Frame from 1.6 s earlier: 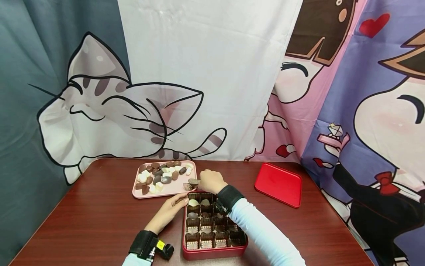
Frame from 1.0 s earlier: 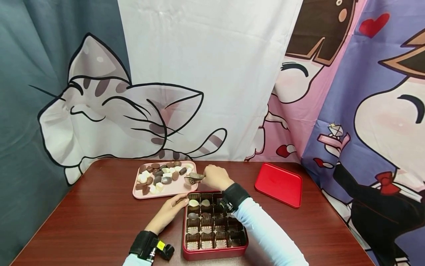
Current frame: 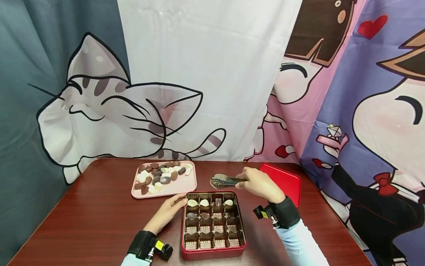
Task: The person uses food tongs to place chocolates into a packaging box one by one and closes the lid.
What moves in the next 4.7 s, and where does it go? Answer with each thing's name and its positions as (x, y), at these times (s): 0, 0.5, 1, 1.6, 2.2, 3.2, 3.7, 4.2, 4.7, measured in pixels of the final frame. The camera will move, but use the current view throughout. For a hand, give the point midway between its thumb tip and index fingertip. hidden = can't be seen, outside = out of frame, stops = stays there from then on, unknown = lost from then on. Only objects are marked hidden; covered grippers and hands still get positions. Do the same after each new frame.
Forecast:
metal food tongs: (226, 181) (232, 201) (232, 199) (218, 172) (198, 171) (193, 173) (197, 170) (214, 157) (229, 175)
white leaf-shaped chocolate: (214, 181) (219, 203) (217, 215) stops
white oval chocolate: (188, 172) (188, 172) (188, 172) (188, 172) hidden (187, 172) (189, 167) (204, 153) (215, 172)
right hand: (231, 185) (238, 201) (237, 201) (220, 175) (200, 177) (196, 178) (201, 175) (215, 162) (232, 178)

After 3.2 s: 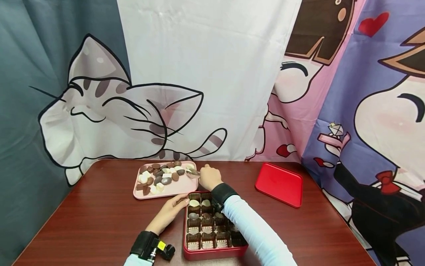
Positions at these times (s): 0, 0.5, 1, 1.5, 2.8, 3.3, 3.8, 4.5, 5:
metal food tongs: (194, 173) (198, 170) (216, 157) (230, 174) (242, 197) (220, 175) (200, 172) (191, 171) (188, 171)
white oval chocolate: (189, 172) (190, 167) (205, 153) (217, 172) (231, 214) stops
right hand: (197, 178) (202, 175) (216, 162) (234, 178) (246, 199) (222, 177) (204, 174) (196, 170) (193, 170)

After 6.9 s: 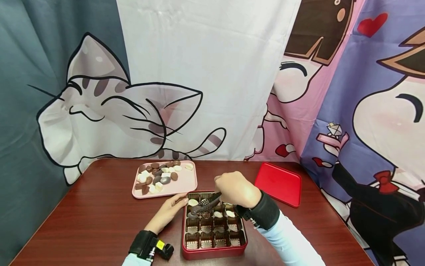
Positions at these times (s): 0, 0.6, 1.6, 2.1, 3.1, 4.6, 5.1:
metal food tongs: (209, 204) (208, 210) (195, 177) (187, 177) (189, 177) (226, 211) (223, 210)
dark oval chocolate: (196, 211) (192, 228) stops
brown oval chocolate: (174, 176) (174, 176) (174, 176) (174, 176) (179, 176) (210, 217) (208, 228)
right hand: (219, 195) (216, 202) (200, 180) (191, 179) (194, 181) (234, 206) (232, 208)

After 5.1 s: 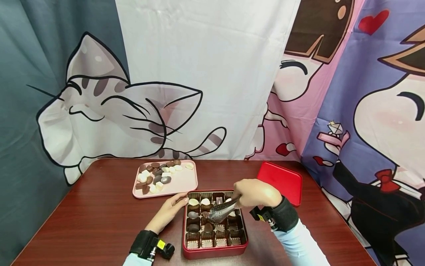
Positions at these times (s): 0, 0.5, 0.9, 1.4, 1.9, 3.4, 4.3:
metal food tongs: (224, 209) (218, 183) (211, 164) (204, 161) (198, 164) (217, 165) (234, 196)
round cream-white chocolate: (189, 166) (189, 166) (189, 166) (189, 166) (189, 166) (203, 167) (220, 204)
right hand: (233, 207) (221, 185) (212, 166) (205, 164) (200, 167) (218, 168) (239, 194)

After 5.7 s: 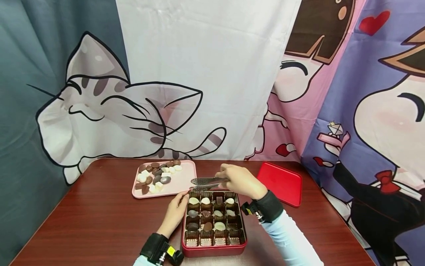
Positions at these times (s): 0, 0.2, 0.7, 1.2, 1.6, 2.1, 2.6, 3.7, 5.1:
metal food tongs: (209, 183) (196, 181) (173, 184) (169, 183) (175, 178) (199, 174) (225, 181) (244, 198) (158, 187)
small white chocolate: (159, 185) (159, 185) (159, 185) (159, 184) (163, 180) (184, 172) (208, 182) (232, 218) (232, 218)
right hand: (212, 183) (199, 181) (180, 185) (175, 185) (180, 181) (202, 176) (229, 182) (250, 199) (165, 187)

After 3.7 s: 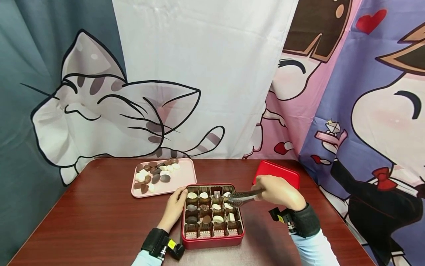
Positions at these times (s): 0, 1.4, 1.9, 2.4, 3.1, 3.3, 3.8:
metal food tongs: (243, 197) (156, 187) (152, 187) (154, 185) (182, 170) (194, 171) (207, 194)
brown ridged chocolate: (144, 188) (144, 188) (144, 188) (146, 184) (169, 170) (180, 171) (191, 194)
right hand: (249, 197) (164, 187) (158, 187) (159, 186) (185, 172) (197, 172) (212, 195)

